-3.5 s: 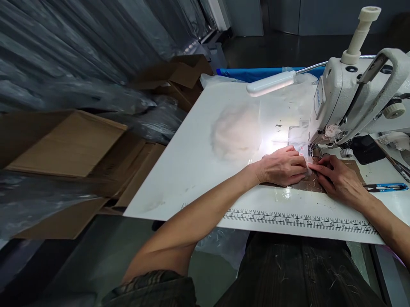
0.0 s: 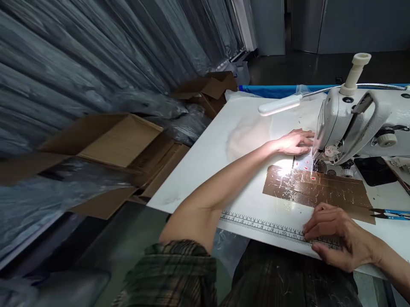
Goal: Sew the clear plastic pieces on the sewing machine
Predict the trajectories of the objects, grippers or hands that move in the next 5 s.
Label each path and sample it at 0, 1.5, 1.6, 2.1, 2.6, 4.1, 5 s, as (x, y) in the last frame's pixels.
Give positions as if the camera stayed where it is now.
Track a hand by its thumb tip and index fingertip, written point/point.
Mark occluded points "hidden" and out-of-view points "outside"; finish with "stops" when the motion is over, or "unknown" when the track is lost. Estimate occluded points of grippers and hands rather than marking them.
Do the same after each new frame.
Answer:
translucent plastic piece: hidden (252, 145) (259, 150) (293, 184) (295, 184) (301, 183) (291, 191)
left hand: (306, 148)/(311, 148) (251, 148)/(251, 151) (255, 148)/(255, 152) (281, 165)/(282, 167) (282, 164)/(282, 166) (302, 173)/(305, 176) (293, 222)/(294, 197)
right hand: (312, 249)/(303, 247) (313, 224)/(309, 233) (312, 224)/(309, 234) (319, 215)/(316, 224) (319, 210)/(317, 219) (329, 181)/(322, 180) (315, 207)/(301, 193)

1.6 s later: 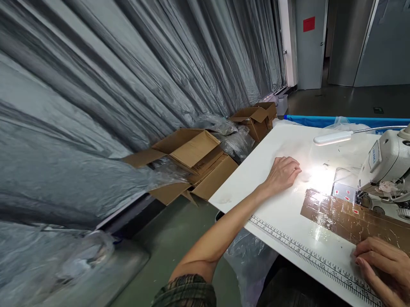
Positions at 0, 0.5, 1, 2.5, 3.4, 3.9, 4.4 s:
translucent plastic piece: (301, 171) (334, 211) (336, 212) (345, 211) (333, 217) (288, 213) (260, 203)
left hand: (298, 169)/(298, 172) (322, 189)/(323, 190) (323, 188)/(322, 190) (346, 201)/(349, 204) (335, 252)/(336, 225) (285, 229)/(286, 227) (273, 222)/(271, 212)
right hand: (361, 260)/(358, 271) (370, 251)/(367, 261) (370, 246)/(368, 256) (378, 216)/(368, 214) (361, 242)/(347, 222) (307, 205)/(300, 179) (289, 160)/(288, 158)

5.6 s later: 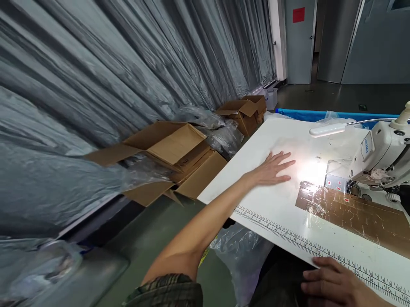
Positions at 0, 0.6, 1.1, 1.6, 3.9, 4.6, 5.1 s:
translucent plastic piece: hidden (293, 160) (335, 214) (335, 208) (320, 205) (277, 152) hidden
left hand: (290, 178)/(295, 162) (294, 162)/(294, 162) (340, 236)/(338, 232) (327, 188)/(325, 191) (322, 203)/(320, 201) (275, 152)/(275, 150) (280, 153)/(284, 146)
right hand: outside (375, 228)/(368, 226) (375, 223)/(368, 226) (383, 221)/(376, 227) unknown

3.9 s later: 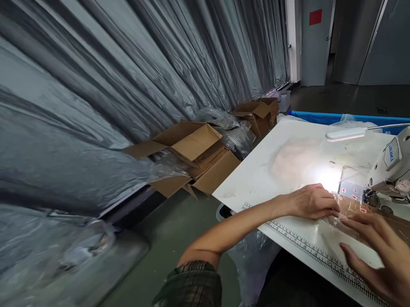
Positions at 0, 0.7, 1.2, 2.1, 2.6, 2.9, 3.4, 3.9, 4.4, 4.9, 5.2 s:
translucent plastic piece: (333, 213) (290, 154) hidden hidden hidden hidden hidden hidden hidden hidden hidden
translucent plastic piece: hidden hidden hidden hidden hidden hidden (300, 201) (362, 236) (365, 224) (358, 219) (356, 215)
stack of pinkish translucent pieces: (294, 163) (294, 163) (297, 155) (296, 166) (297, 165) (294, 165) (293, 170) (296, 165) stops
left hand: (337, 211)/(333, 209) (289, 154)/(288, 152) (293, 155)/(297, 149) (300, 172)/(303, 158) (300, 155)/(303, 156) (297, 175)/(298, 166) (297, 178)/(300, 166) (308, 191)/(313, 174) (373, 227)/(366, 222) (353, 203)/(345, 201) (366, 230)/(345, 220)

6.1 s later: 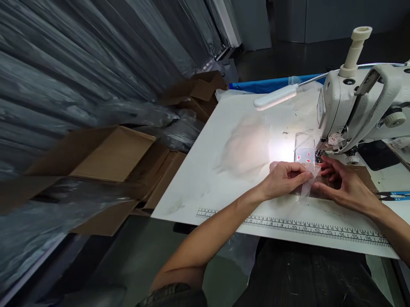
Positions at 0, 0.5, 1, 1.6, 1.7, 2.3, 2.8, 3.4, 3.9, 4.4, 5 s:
translucent plastic piece: (307, 180) (301, 167) (305, 165) (309, 175) (309, 174) (307, 171) stops
left hand: (314, 175)/(310, 184) (283, 151)/(285, 142) (311, 140)/(308, 142) (317, 184)/(315, 167) (315, 180)/(313, 164) (311, 176)/(310, 176) (307, 173)/(307, 177) (309, 173)/(309, 177) (309, 174)/(308, 178) (308, 174)/(305, 179) (308, 168)/(305, 169)
right hand: (312, 184)/(316, 159) (317, 173)/(317, 169) (322, 169)/(319, 171) (321, 172)/(317, 167) (321, 172)/(318, 168) (327, 172)/(319, 171) (320, 174)/(311, 164) (325, 175)/(314, 169) (324, 175)/(314, 168) (324, 181)/(312, 178) (323, 182)/(313, 178)

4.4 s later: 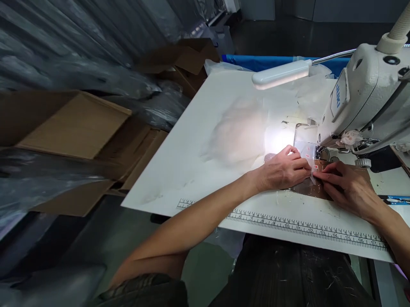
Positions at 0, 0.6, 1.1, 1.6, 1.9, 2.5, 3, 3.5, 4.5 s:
translucent plastic piece: (305, 169) (305, 168) (307, 167) (308, 160) (307, 159) (308, 158) (309, 156) stops
left hand: (307, 172)/(303, 177) (308, 165)/(304, 166) (310, 172)/(312, 162) (312, 168)/(311, 158) (310, 167)/(310, 159) (312, 166)/(311, 159) (313, 168)/(309, 160) (314, 169)/(310, 159) (307, 184)/(306, 178)
right hand: (324, 181)/(311, 176) (323, 182)/(312, 176) (323, 183)/(312, 175) (323, 178)/(314, 170) stops

